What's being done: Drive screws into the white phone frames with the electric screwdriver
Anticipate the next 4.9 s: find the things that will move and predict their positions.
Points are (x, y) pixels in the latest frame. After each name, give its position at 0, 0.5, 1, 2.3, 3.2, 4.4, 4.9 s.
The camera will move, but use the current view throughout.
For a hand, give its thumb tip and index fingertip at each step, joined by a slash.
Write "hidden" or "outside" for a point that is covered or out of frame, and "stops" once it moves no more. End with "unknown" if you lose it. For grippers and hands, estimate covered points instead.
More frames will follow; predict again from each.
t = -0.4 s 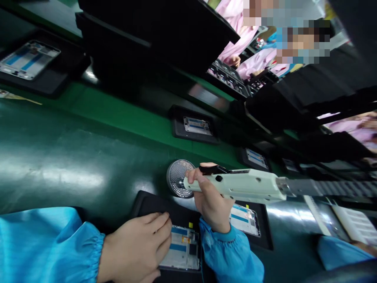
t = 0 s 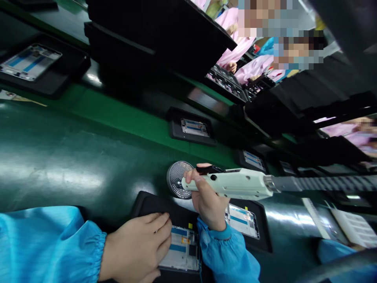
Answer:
white electric screwdriver: (231, 183) (298, 243) (271, 267) (331, 256) outside outside outside
white phone frame: (174, 247) (174, 247) (174, 247) (180, 249) outside outside (183, 248)
left hand: (165, 273)/(173, 233) (166, 273)/(173, 234) (165, 273)/(173, 235) (165, 259)/(180, 236) outside outside (167, 205)/(172, 199)
right hand: (195, 173)/(199, 167) (242, 214)/(248, 201) (217, 240)/(221, 224) (257, 218)/(265, 207) (364, 223)/outside (356, 218)/outside (345, 210)/(370, 211)

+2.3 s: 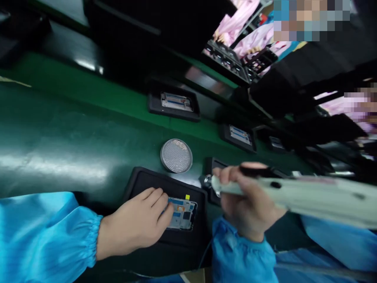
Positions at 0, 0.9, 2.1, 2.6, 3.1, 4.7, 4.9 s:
white electric screwdriver: (295, 195) outside outside outside (367, 179) (316, 165) (266, 157)
black foam tray: (167, 209) (167, 209) (167, 209) (162, 208) (123, 180) (57, 61) (57, 61)
white phone frame: (172, 213) (205, 249) (207, 257) (173, 211) (124, 176) (64, 52) (64, 52)
black foam tray: (174, 102) (174, 102) (174, 102) (174, 102) (174, 102) hidden (161, 212)
white phone frame: (176, 101) (176, 101) (176, 101) (176, 101) (176, 101) hidden (165, 211)
left hand: (159, 222)/(172, 203) (179, 260)/(186, 241) (175, 251)/(194, 240) (160, 178)/(166, 174) (84, 145)/(96, 143) unknown
right hand: (237, 175)/(245, 166) (330, 169)/(363, 174) (324, 166)/(356, 170) (315, 161)/(337, 158) (316, 158)/(327, 170) (266, 150)/(273, 147) (224, 149)/(231, 142)

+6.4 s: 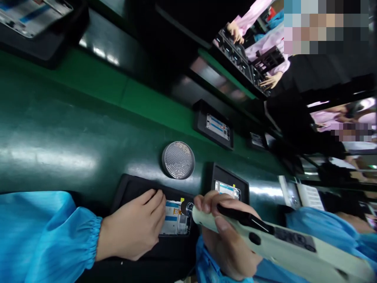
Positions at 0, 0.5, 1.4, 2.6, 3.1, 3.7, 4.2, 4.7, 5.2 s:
white electric screwdriver: (277, 242) (262, 236) (258, 235) (249, 235) (353, 207) outside outside outside outside
white phone frame: (165, 216) (165, 216) (165, 216) (165, 216) (175, 217) (180, 235) (180, 237) (176, 233) (179, 232)
left hand: (162, 237)/(167, 208) (162, 238)/(167, 208) (162, 237)/(167, 208) (162, 237)/(167, 209) (161, 232)/(178, 218) (165, 255)/(176, 237) (163, 252)/(180, 238) (158, 244)/(179, 231) (156, 242)/(190, 230)
right hand: (221, 214)/(226, 203) (208, 210)/(213, 200) (207, 211)/(212, 199) (200, 209)/(203, 207) (293, 178)/(309, 170) (366, 204)/outside (366, 204)/outside (366, 204)/outside (352, 198)/outside

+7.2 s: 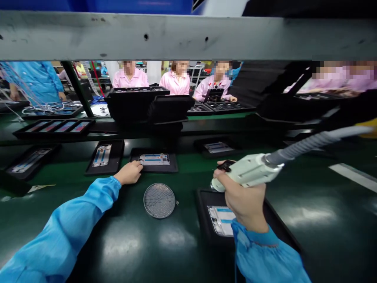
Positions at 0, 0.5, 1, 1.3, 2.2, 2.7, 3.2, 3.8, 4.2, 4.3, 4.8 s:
white electric screwdriver: (247, 172) (255, 174) (200, 179) (189, 180) (202, 181) (184, 213) (166, 218) (161, 223) (169, 224) (171, 220) (237, 212)
black foam tray: (153, 161) (141, 207) (157, 273) stops
white phone frame: (154, 160) (144, 205) (160, 273) (160, 272) (161, 264) (161, 264) (161, 264) (161, 264) (161, 264) (161, 264) outside
left hand: (145, 174)/(144, 168) (108, 247)/(122, 240) outside outside/(165, 266) outside/(160, 255) outside/(159, 256) outside/(160, 256) outside/(160, 255) outside/(162, 256) outside/(160, 257) outside
right hand: (214, 168)/(221, 164) (219, 169)/(227, 165) (177, 180)/(182, 174) (170, 182)/(175, 178) (182, 182)/(186, 175) (175, 214)/(171, 201) (158, 223)/(153, 212) (155, 227)/(150, 221) (158, 232)/(152, 223) (162, 227)/(155, 215) (222, 201)/(226, 196)

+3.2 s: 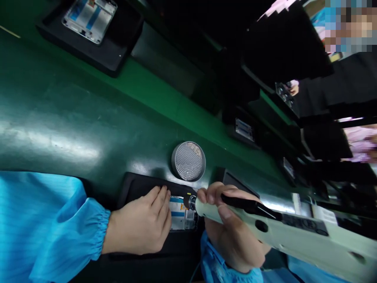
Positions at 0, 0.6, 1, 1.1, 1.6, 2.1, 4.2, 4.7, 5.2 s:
white electric screwdriver: (283, 230) (273, 234) (275, 234) (299, 242) outside hidden hidden hidden outside
black foam tray: (160, 216) (160, 216) (160, 216) (160, 216) (160, 216) (160, 216) (160, 216) (147, 207) (159, 78)
white phone frame: (171, 213) (171, 213) (171, 213) (171, 213) (198, 254) (195, 244) (160, 198) (147, 199) (164, 63)
left hand: (168, 229)/(171, 205) (169, 230)/(172, 205) (170, 231)/(173, 205) (169, 228)/(172, 206) (188, 276)/(198, 255) (193, 275)/(197, 250) (178, 197)/(176, 189) (154, 178)/(154, 175) (160, 47)/(149, 41)
right hand: (222, 205)/(230, 194) (216, 207)/(221, 203) (211, 209)/(218, 203) (230, 213)/(241, 203) outside outside unknown

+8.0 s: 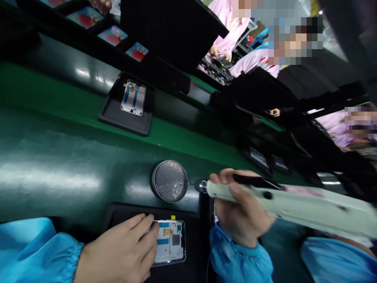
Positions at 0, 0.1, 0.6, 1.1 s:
white electric screwdriver: (286, 203) (295, 231) (238, 258) (229, 253)
right hand: (230, 181)/(238, 173) (242, 202)/(252, 192) (189, 234)/(191, 221) (182, 230)/(184, 220)

